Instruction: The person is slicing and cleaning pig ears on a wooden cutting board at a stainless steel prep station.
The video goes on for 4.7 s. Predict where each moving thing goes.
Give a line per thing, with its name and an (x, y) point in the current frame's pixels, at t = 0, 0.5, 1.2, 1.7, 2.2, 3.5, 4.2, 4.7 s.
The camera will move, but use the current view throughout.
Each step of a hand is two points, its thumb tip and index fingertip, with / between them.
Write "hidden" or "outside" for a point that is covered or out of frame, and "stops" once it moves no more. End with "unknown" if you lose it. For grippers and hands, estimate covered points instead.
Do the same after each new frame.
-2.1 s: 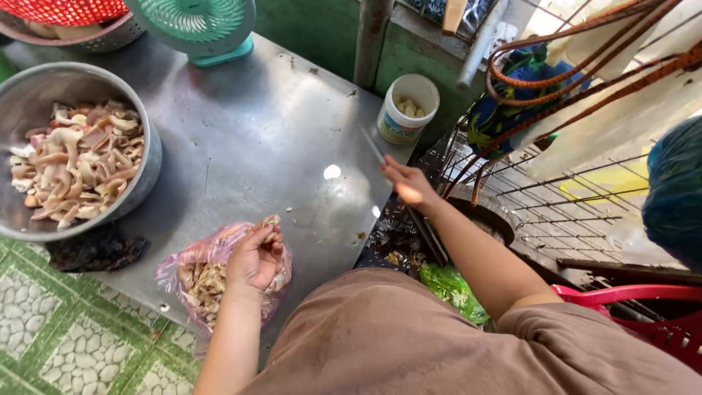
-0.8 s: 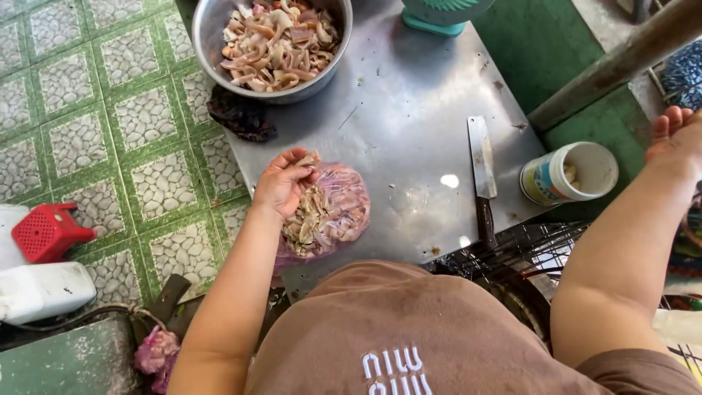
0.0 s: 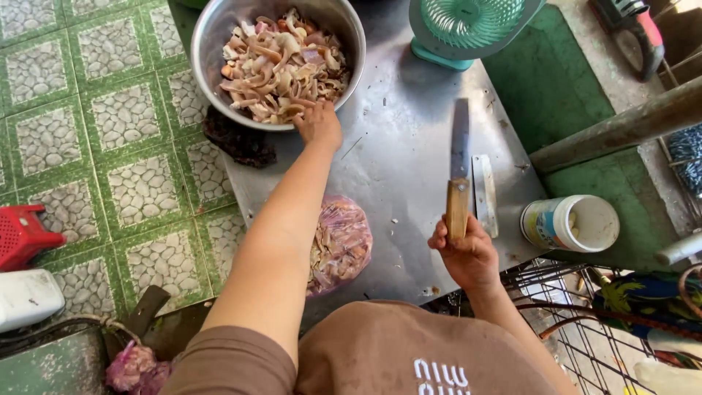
small wooden-handled knife: (460, 176) (413, 158) (405, 179) (360, 188) (340, 201) (390, 200) (407, 223) (382, 235)
large metal bowl of sliced pig ears: (279, 57) (330, 119) (351, 132) stops
pink plastic bag: (338, 244) (338, 244) (338, 244) (307, 235) (310, 229) (322, 228) stops
pig ear piece: hidden hidden hidden hidden hidden (286, 205) (341, 191) (370, 202)
left hand: (328, 115)/(327, 102) (344, 202)/(359, 183) (330, 234)/(316, 201) (331, 250)/(324, 213) (276, 232)/(273, 221) (285, 205)/(282, 202) (342, 199)/(345, 190) (361, 209)/(347, 184)
right hand: (456, 241)/(448, 215) (408, 228)/(401, 202) (398, 223)/(398, 216) (367, 222)/(368, 206) (346, 224)/(349, 205) (403, 223)/(390, 219) (392, 231)/(396, 211) (376, 228)/(373, 197)

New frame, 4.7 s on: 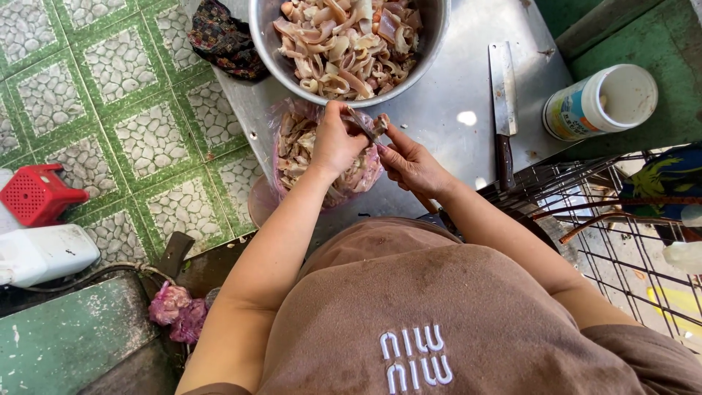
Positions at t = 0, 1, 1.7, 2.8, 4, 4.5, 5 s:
small wooden-handled knife: (389, 157) (407, 148) (435, 144) (419, 164) (453, 157) (403, 180) (389, 161)
pink plastic bag: (327, 154) (327, 154) (327, 154) (327, 154) (327, 154) (314, 160) (310, 158)
pig ear piece: (375, 125) (375, 130) (388, 128) (390, 131) hidden hidden hidden
left hand: (366, 135)/(349, 110) (385, 134)/(382, 127) (389, 140)/(391, 122) (395, 128)/(389, 113) (319, 186)/(302, 158) (291, 188)/(273, 171) (308, 168)/(299, 157)
right hand: (382, 150)/(378, 119) (404, 139)/(392, 113) (433, 130)/(418, 128) (418, 141)/(398, 126) (449, 126)/(431, 138) (374, 162)/(374, 156) (373, 164)/(376, 160)

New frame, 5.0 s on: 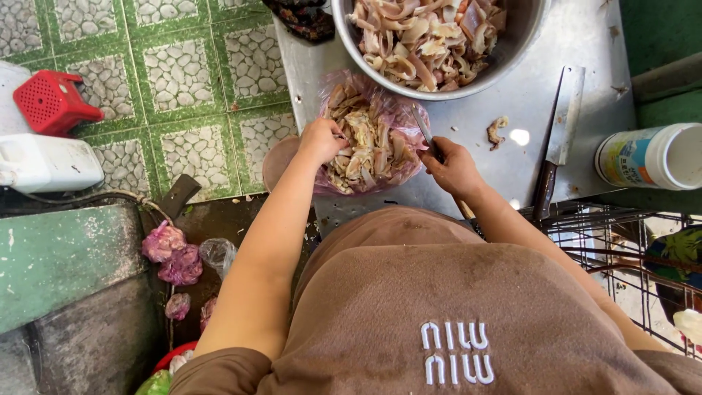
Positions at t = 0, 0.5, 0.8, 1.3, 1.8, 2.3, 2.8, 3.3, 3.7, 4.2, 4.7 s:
small wooden-handled knife: (438, 157) (448, 174) (432, 140) (462, 127) (499, 123) (503, 164) (437, 144) (439, 141) (464, 155) (470, 159) (454, 156)
pink plastic bag: (371, 134) (389, 129) (389, 129) (389, 129) (389, 129) (389, 129) (358, 135) (350, 145) (353, 146) (358, 151) (358, 151)
pig ear piece: hidden (373, 108) (401, 117) (435, 137) (462, 134) (418, 29) hidden hidden hidden hidden hidden
left hand: (345, 143)/(338, 131) (374, 122)/(374, 118) (399, 128)/(402, 130) (437, 145)/(436, 149) (449, 135)/(461, 133) (416, 27)/(411, 26) (325, 164)/(307, 151) (309, 168)/(311, 165) (305, 168)/(300, 164) (371, 180)/(348, 115) (366, 192)/(351, 129)
right hand: (421, 156)/(423, 152) (420, 145)/(419, 111) (411, 152)/(426, 102) (440, 138)/(448, 123) (508, 91)/(481, 119) (506, 127)/(490, 139) (423, 136)/(431, 113) (434, 130)/(434, 132) (453, 144)/(456, 142) (465, 152)/(483, 126) (380, 175)/(382, 123)

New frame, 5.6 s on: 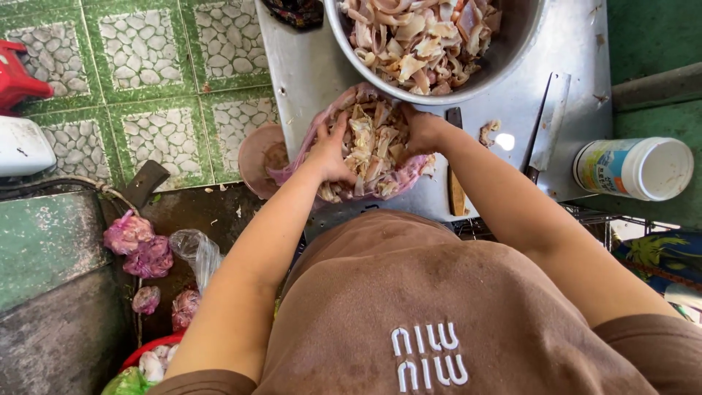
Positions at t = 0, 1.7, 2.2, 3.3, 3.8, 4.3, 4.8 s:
pink plastic bag: (362, 148) (362, 148) (362, 148) (369, 119) (369, 105) stops
heap of pig ear slices: (373, 143) (441, 55) outside hidden hidden hidden hidden
handful of pig ear slices: hidden hidden (359, 107) (367, 104) (371, 113) (380, 125) (430, 26)
left hand: (354, 185)/(343, 111) (402, 80)/outside outside (366, 154)/(343, 79) (364, 142)/(351, 83) (375, 151)/(372, 109) (407, 65)/outside
right hand: (403, 168)/(408, 106) (458, 60)/(459, 4) unknown

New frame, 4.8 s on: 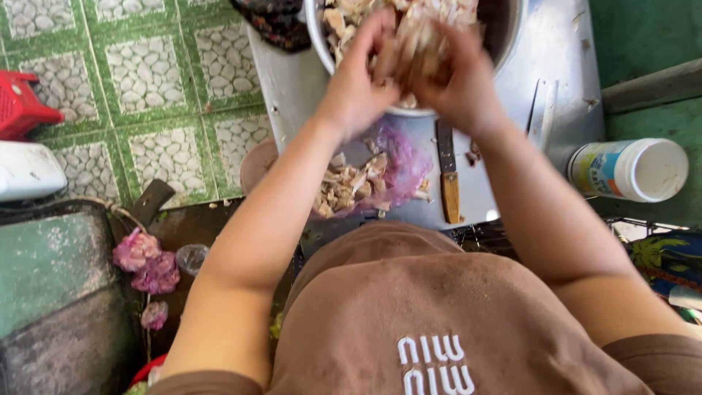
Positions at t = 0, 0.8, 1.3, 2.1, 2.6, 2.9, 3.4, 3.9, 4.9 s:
handful of pig ear slices: (349, 184) (346, 173) (351, 153) hidden hidden hidden hidden hidden hidden
left hand: (395, 95)/(389, 31) (328, 185)/(329, 140) (357, 179)/(349, 147) (311, 190)/(312, 179) (334, 194)/(331, 180) (342, 208)/(335, 178) (322, 191)/(312, 178) (317, 197)/(309, 179) (389, 50)/(384, 49)
right hand: (411, 88)/(428, 34) (362, 190)/(353, 140) (360, 167)/(349, 144) (379, 162)/(375, 141) (369, 184)/(362, 180) (402, 96)/(391, 93) (358, 163)/(347, 156) (376, 170)/(367, 153) (466, 68)/(463, 70)

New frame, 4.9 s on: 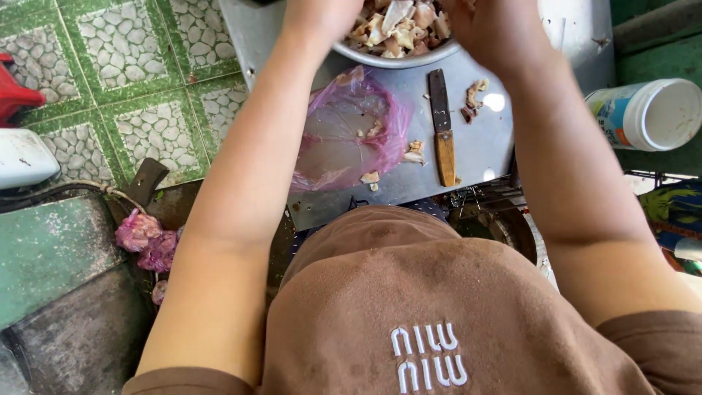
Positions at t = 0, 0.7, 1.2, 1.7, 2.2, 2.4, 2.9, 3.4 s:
pink plastic bag: (349, 132) (343, 135) (349, 133) (356, 135) (352, 138) (346, 137) (349, 139) (352, 151)
small pig ear scrap: (371, 178) (371, 178) (384, 174) (411, 155) (451, 127) hidden hidden hidden
left hand: (361, 11)/(355, 10) (300, 110)/(303, 91) (334, 107)/(331, 89) (356, 90)/(363, 68) (349, 95)/(352, 78) (334, 95)/(331, 83) (321, 100)/(318, 95) (309, 126)/(310, 116)
right hand: (447, 24)/(443, 27) (410, 182)/(393, 173) (391, 188)/(378, 175) (410, 191)/(402, 181) (461, 137)/(454, 120) (466, 12)/(465, 10) (404, 149)/(413, 119) (419, 142)/(413, 125)

